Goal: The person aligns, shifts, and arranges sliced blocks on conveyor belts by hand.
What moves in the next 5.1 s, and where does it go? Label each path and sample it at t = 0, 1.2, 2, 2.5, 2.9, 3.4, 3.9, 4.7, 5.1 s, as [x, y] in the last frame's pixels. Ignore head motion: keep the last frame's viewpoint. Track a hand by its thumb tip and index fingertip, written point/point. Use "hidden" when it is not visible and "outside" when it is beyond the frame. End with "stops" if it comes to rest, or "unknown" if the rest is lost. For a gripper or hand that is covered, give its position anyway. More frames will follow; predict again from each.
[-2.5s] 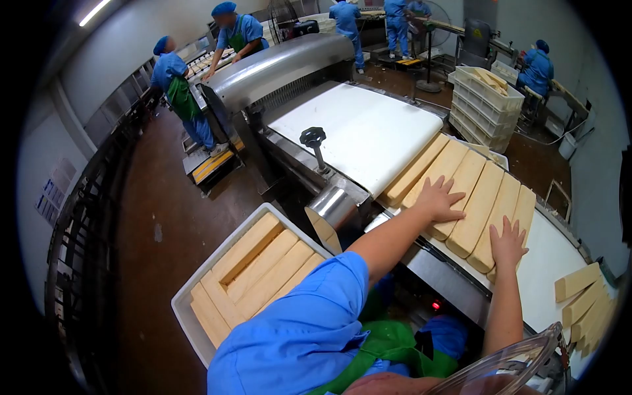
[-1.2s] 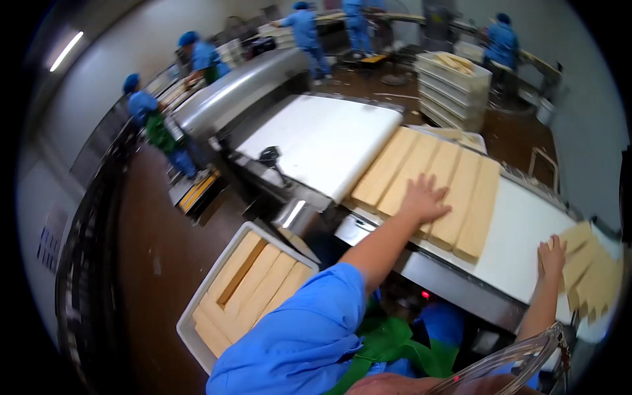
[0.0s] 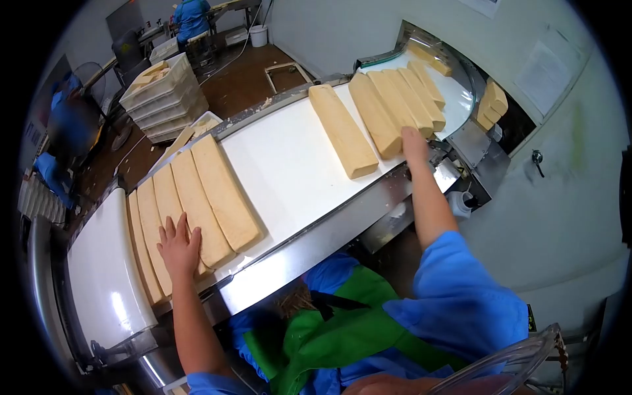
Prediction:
long pale yellow block: [342, 130] [342, 130] [342, 130] [328, 138] [248, 187] [227, 185] [222, 186] [219, 187] [217, 191]
long pale yellow block: [374, 115] [362, 120] [362, 120] [352, 128] [275, 165] [241, 182] stops
long pale yellow block: [393, 105] [393, 105] [393, 105] [368, 118] [297, 151] [278, 154] [249, 173] stops
long pale yellow block: [412, 101] [403, 104] [398, 105] [384, 107] [316, 131] [305, 143] [275, 158] stops
long pale yellow block: hidden hidden hidden [403, 107] [403, 107] [403, 107] [393, 106] [382, 109] [365, 117]
long pale yellow block: hidden hidden hidden [414, 95] [414, 95] [414, 95] [414, 95] [410, 96] [387, 100]
left hand: [197, 232]/[182, 216] [193, 234]/[179, 218] [191, 237]/[177, 221] [190, 238]/[175, 222] [218, 242]/[195, 221] [270, 236]/[242, 204] [257, 245]/[233, 210] [248, 251]/[224, 215] [247, 252]/[224, 217]
right hand: [390, 135]/[402, 124] [416, 125]/[424, 116] [409, 119]/[411, 119] [387, 130]/[398, 113] [321, 164]/[329, 141] [289, 222]/[273, 184] [404, 141]/[416, 123] [423, 106]/[422, 110] [382, 126]/[383, 107]

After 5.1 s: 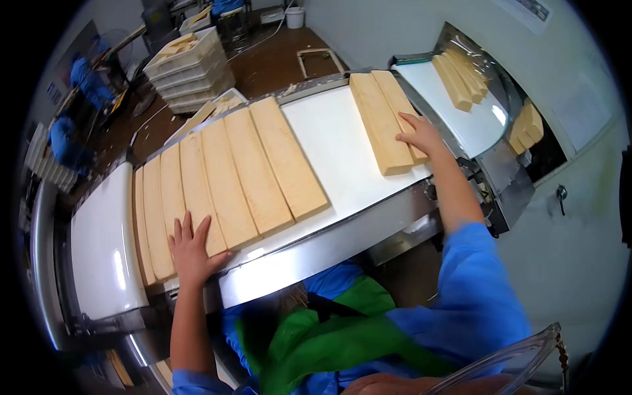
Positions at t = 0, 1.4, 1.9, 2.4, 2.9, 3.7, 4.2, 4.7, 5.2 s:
long pale yellow block: [199, 193] [176, 218] [140, 239] stops
long pale yellow block: [379, 123] [269, 177] [219, 199] stops
long pale yellow block: [401, 111] [242, 189] stops
left hand: [225, 256]/[205, 219] [232, 265]/[205, 240] [211, 294]/[196, 282] stops
right hand: [397, 137]/[402, 114] [285, 245]/[268, 208] [305, 246]/[305, 226] [306, 242]/[313, 233] stops

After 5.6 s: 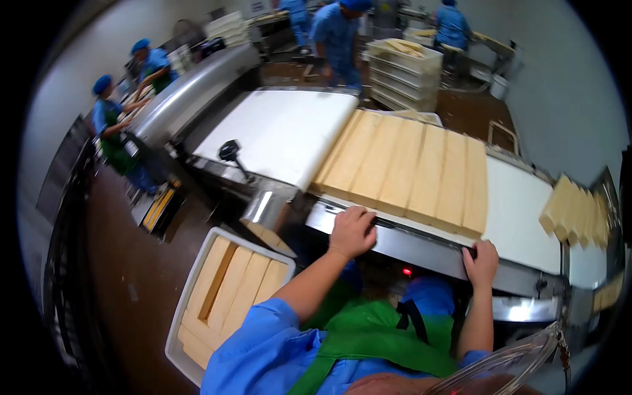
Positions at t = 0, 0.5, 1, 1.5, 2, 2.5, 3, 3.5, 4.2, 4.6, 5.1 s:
long pale yellow block: [554, 203] [554, 203] [554, 203] [560, 204] [560, 212] [555, 204] [555, 204] [555, 204] [487, 200] [476, 198] [476, 198]
long pale yellow block: hidden [571, 209] [571, 209] [571, 209] [571, 209] [570, 215] [566, 216] [558, 216] [508, 190] [499, 188] [505, 197]
right hand: [465, 251]/[475, 249] [465, 251]/[475, 251] [505, 211]/[514, 198] [548, 228]/[550, 221] [551, 257]/[561, 245] [559, 249]/[574, 245] [558, 245]/[568, 242] [550, 224]/[559, 225] [496, 207]/[508, 198] [500, 224]/[509, 212] [524, 220]/[525, 219]

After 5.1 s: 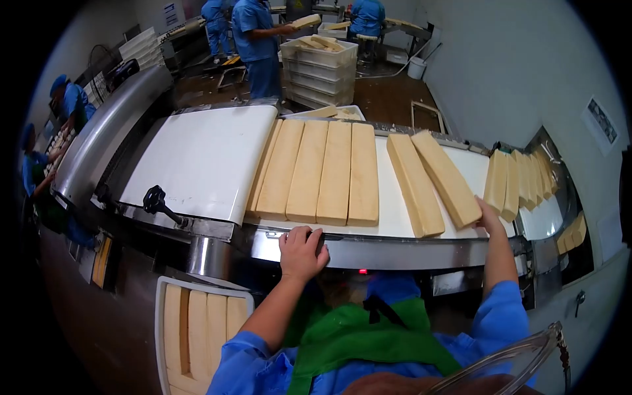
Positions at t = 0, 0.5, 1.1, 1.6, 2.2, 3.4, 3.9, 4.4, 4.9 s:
long pale yellow block: [363, 174] [363, 174] [363, 174] [352, 168] [344, 165] hidden [327, 163] [324, 162] [317, 161]
long pale yellow block: [415, 185] [391, 181] [364, 156] stops
long pale yellow block: [445, 179] [415, 181] [405, 175] [388, 173] stops
long pale yellow block: [495, 183] [495, 183] [495, 183] [495, 183] [484, 188] [467, 189] [467, 189] [467, 189] [439, 187]
long pale yellow block: [510, 187] [510, 187] [510, 187] [510, 187] [506, 184] [488, 190] [488, 190] [488, 190] [462, 187]
long pale yellow block: hidden hidden [517, 181] [517, 181] [517, 181] [506, 182] [503, 180] [501, 178] [485, 183]
left hand: [324, 248]/[319, 232] [324, 246]/[320, 231] [342, 229]/[337, 192] [354, 211]/[344, 181] [360, 190]/[350, 169] unknown
right hand: [469, 197]/[469, 194] [403, 203]/[416, 177] [400, 218]/[408, 188] [451, 202]/[461, 184] [485, 220]/[498, 208] [509, 202]/[520, 201] [504, 197]/[512, 197] [498, 185]/[506, 187] [495, 195]/[492, 195]

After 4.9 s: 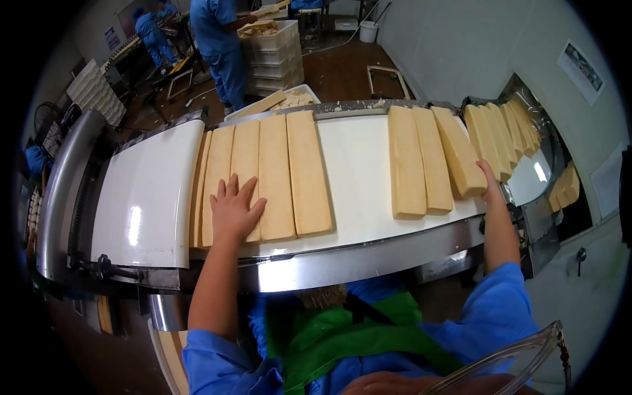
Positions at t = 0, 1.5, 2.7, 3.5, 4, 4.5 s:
long pale yellow block: [245, 178] [228, 185] hidden hidden hidden hidden
long pale yellow block: [309, 172] [284, 171] [269, 165] [268, 164] [268, 167] [262, 169]
long pale yellow block: [406, 162] [314, 170] [294, 170] [284, 172] [282, 176] [277, 180]
long pale yellow block: [432, 160] [356, 168] stops
long pale yellow block: [458, 151] [382, 160] stops
long pale yellow block: hidden [500, 153] [487, 149] [463, 158] stops
long pale yellow block: hidden [510, 146] [510, 146] [490, 143] [481, 154] [481, 154]
long pale yellow block: hidden hidden [514, 140] [514, 140] [499, 135] [495, 140]
left hand: [261, 202]/[251, 179] [320, 209]/[312, 179] [291, 205]/[291, 179] [284, 207]/[287, 181] [281, 208]/[282, 181] [276, 212]/[276, 185]
right hand: [473, 163]/[470, 162] [381, 195]/[388, 163] [490, 181]/[503, 170] [494, 166]/[502, 160] [491, 160]/[505, 157] [497, 171]/[514, 164]

